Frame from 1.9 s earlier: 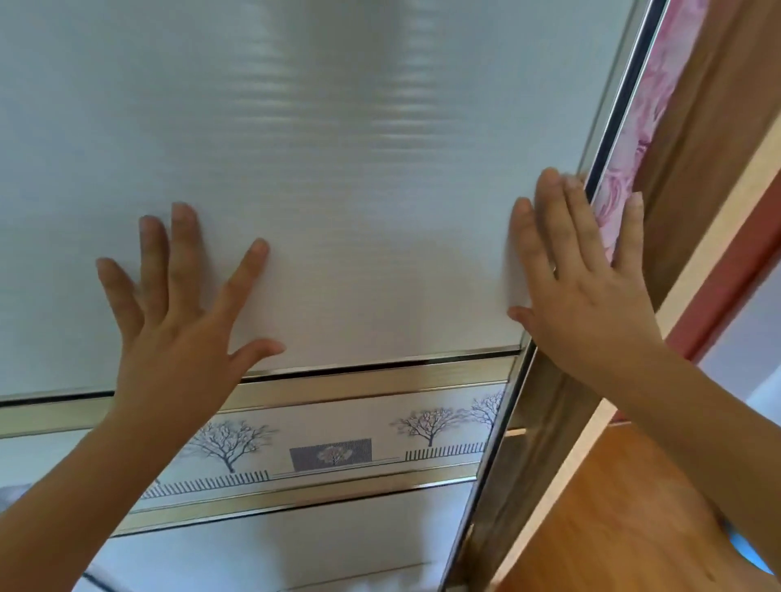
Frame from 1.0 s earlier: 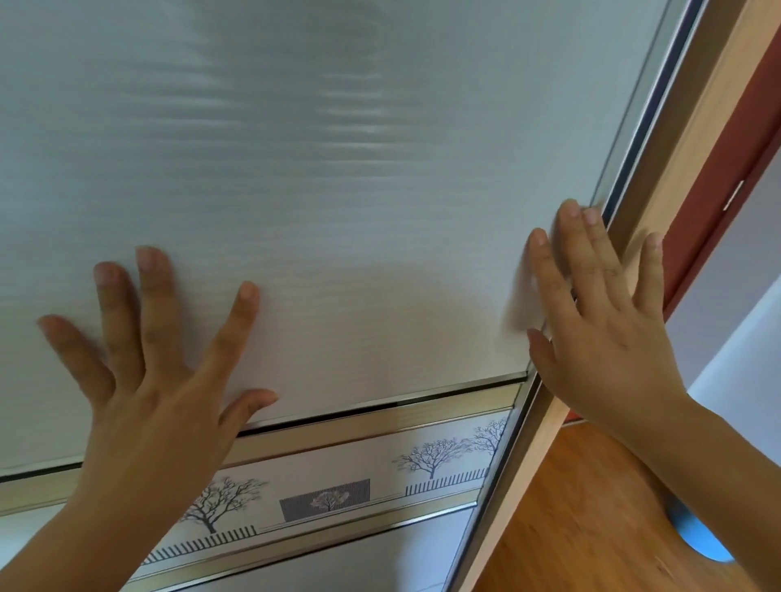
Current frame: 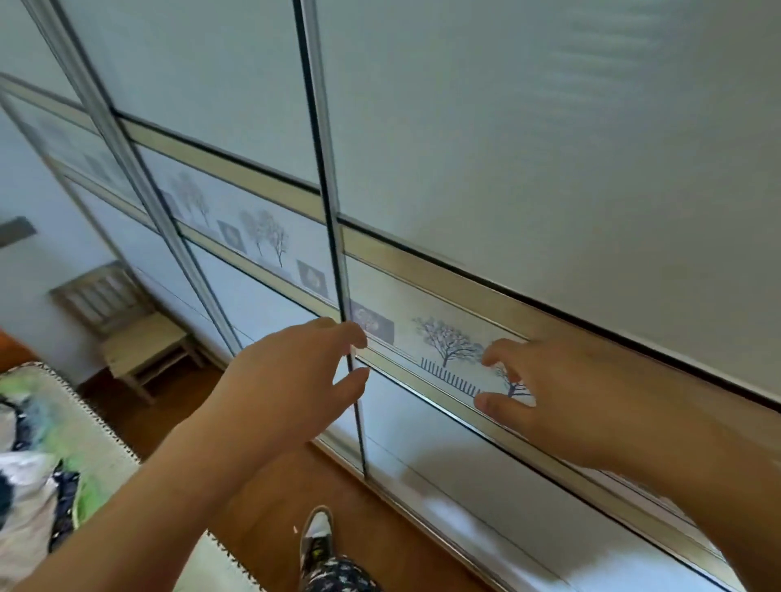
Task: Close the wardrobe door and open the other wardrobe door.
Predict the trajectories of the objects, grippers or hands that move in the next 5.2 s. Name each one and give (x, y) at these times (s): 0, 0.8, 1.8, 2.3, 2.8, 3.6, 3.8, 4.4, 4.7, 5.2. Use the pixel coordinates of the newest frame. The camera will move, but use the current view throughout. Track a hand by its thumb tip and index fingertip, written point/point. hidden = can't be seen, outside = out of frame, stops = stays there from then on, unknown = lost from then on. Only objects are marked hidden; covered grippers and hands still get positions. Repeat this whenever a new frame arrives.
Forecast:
white sliding wardrobe door with paired-tree band: (226, 159) (226, 159) (226, 159) (186, 121) (154, 101) (124, 80) (108, 79) (96, 101) (100, 104) (87, 98)
left hand: (374, 361)/(376, 327) (235, 270)/(247, 259) (204, 209)/(225, 192) (179, 179)/(190, 138) (192, 188)/(189, 124) (151, 65)/outside (143, 41)/outside (121, 35)/outside (109, 33)/outside (92, 38)/outside
right hand: (469, 391)/(471, 347) (278, 290)/(302, 271) (255, 219)/(270, 226) (258, 177)/(280, 160) (256, 141)/(251, 77) (213, 189)/(227, 145) (204, 193)/(210, 146) (171, 180)/(169, 130) (163, 176)/(176, 138) (142, 164)/(151, 125)

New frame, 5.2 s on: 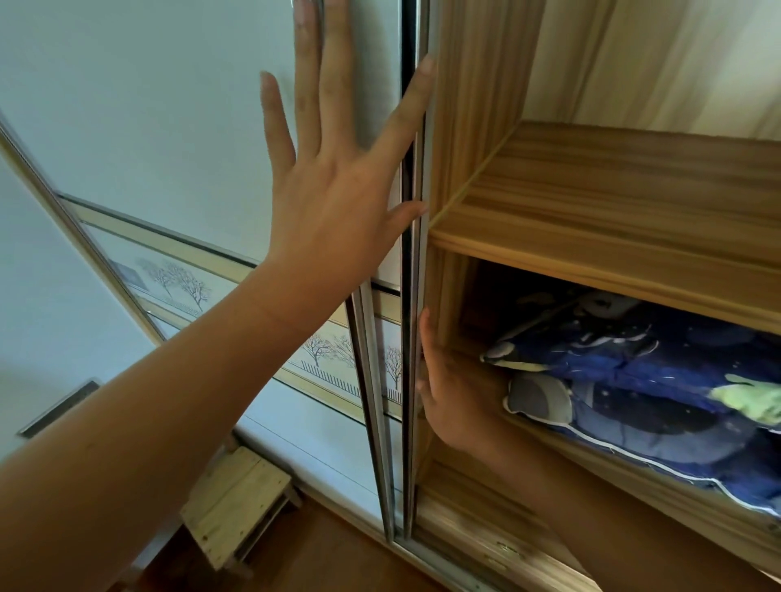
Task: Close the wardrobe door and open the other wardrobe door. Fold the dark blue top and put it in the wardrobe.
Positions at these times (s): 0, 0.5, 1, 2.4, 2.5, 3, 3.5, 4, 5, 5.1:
white sliding wardrobe door with paired-tree band: (390, 299) (389, 265) (389, 265) hidden hidden hidden hidden hidden hidden hidden
left hand: (426, 194)/(413, 55) (442, 348)/(439, 301) (563, 494)/(560, 453) unknown
right hand: (422, 372)/(436, 304) (495, 412)/(495, 381) (709, 573)/(718, 545) unknown

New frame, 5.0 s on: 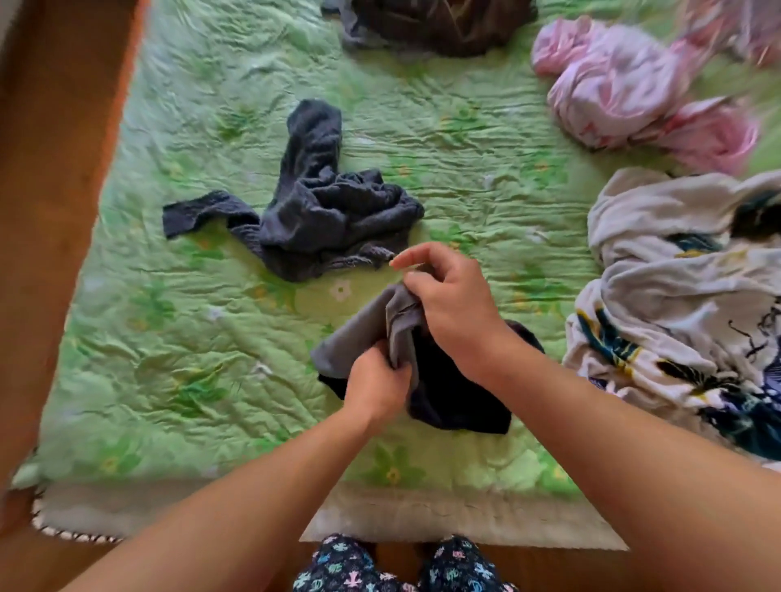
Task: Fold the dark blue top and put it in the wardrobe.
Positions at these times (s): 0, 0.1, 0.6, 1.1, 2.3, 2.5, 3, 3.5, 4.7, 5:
dark blue and grey sleeveless top: (421, 360) (426, 344) (375, 160) outside (35, 141) (225, 182) (484, 171) (343, 257) (299, 210) (320, 180)
left hand: (407, 357)/(400, 359) (376, 344)/(379, 340) (145, 147)/(164, 124) outside unknown
right hand: (412, 276)/(394, 261) (420, 229)/(398, 221) unknown

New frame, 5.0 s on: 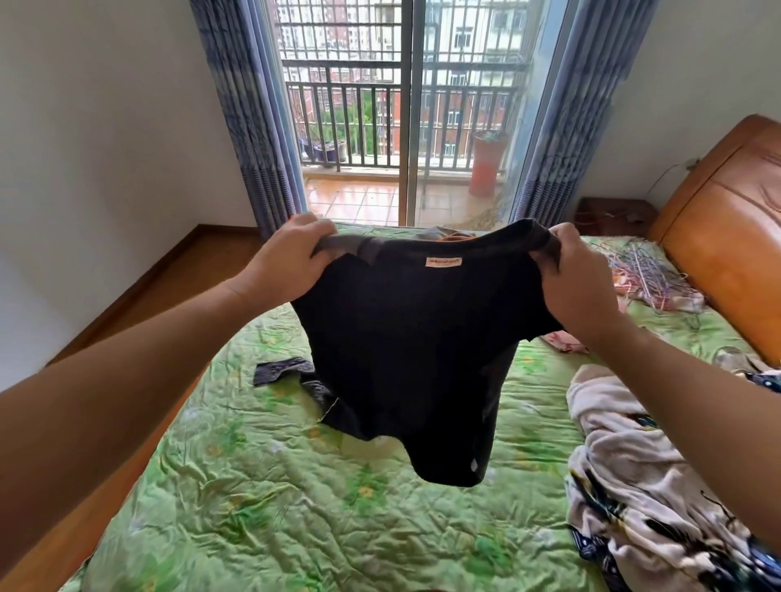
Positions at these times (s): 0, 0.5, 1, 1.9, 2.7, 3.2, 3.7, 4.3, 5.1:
dark blue and grey sleeveless top: (415, 342) (439, 365) (481, 409) (581, 464) (498, 409) (483, 442) (488, 439) (489, 446) (486, 466)
left hand: (337, 249)/(334, 253) (345, 248)/(336, 264) (379, 296)/(406, 294) (489, 343)/(476, 355) (451, 315)/(447, 302) (419, 512)/(417, 501) (411, 516)/(416, 514) (421, 548)/(435, 510) (393, 583)/(407, 568)
right hand: (535, 246)/(546, 249) (592, 264)/(591, 268) (671, 298)/(666, 311) (654, 400)/(667, 348) (553, 324)/(555, 309) (554, 551)/(559, 530) (592, 549)/(584, 538) (578, 558)/(578, 547) outside

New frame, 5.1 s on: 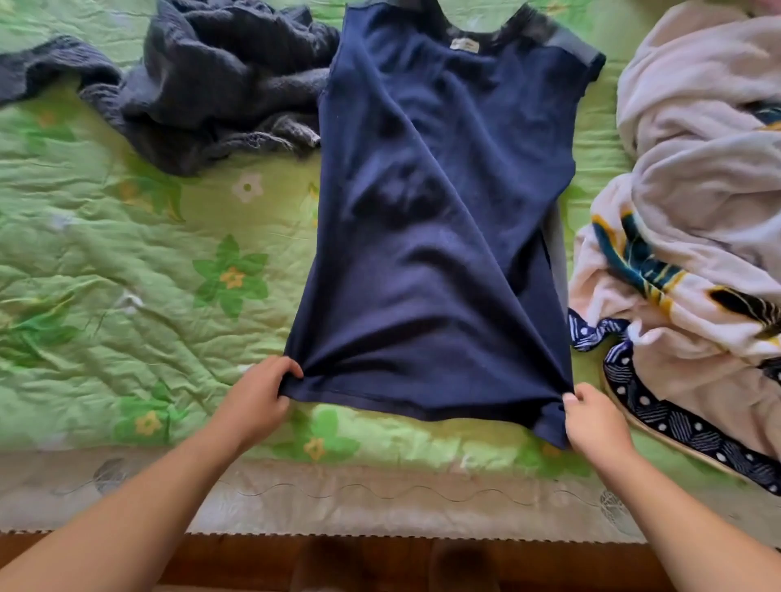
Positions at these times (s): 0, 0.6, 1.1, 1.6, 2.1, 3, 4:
dark blue and grey sleeveless top: (442, 226) (437, 236) (449, 200) (457, 148) (449, 192) (457, 181) (457, 33)
left hand: (280, 401)/(303, 379) (326, 153)/(331, 151) (370, 41)/(366, 23) outside (419, 120)/(415, 87) (328, 302)/(341, 272) (350, 29)/(339, 10)
right hand: (571, 397)/(574, 413) (531, 163)/(536, 177) (561, 61)/(594, 30) outside (477, 128)/(492, 94) (556, 309)/(565, 288) (545, 59)/(550, 61)

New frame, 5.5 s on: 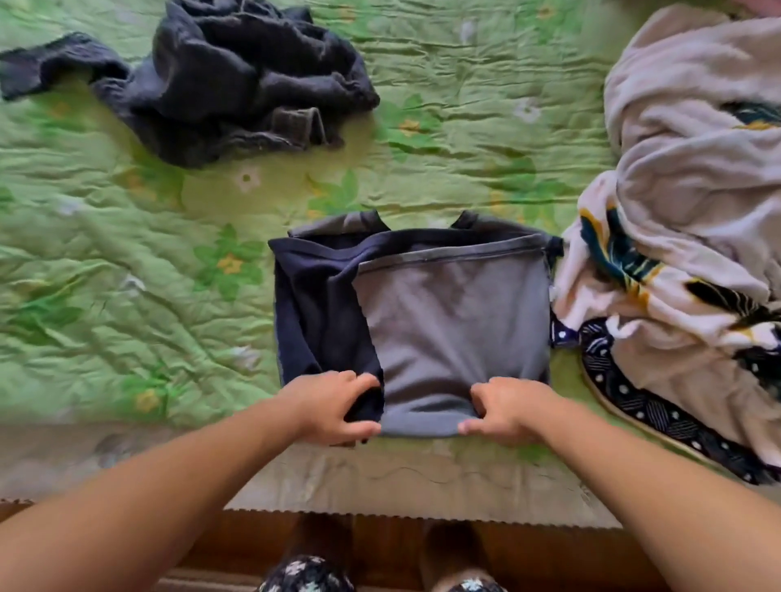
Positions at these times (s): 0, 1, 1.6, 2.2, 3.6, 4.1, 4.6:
dark blue and grey sleeveless top: (412, 327) (420, 326) (417, 322) (412, 321) (382, 334) (474, 320) (514, 320)
left hand: (375, 423)/(371, 389) (360, 243)/(353, 230) (337, 332)/(322, 286) (276, 436)/(291, 392) (301, 416)/(309, 395) (480, 422)/(461, 375) (515, 419)/(499, 417)
right hand: (463, 422)/(483, 408) (554, 239)/(559, 233) (409, 351)/(411, 298) (365, 431)/(362, 420) (320, 253)/(314, 248) (494, 210)/(484, 194) (535, 239)/(541, 208)

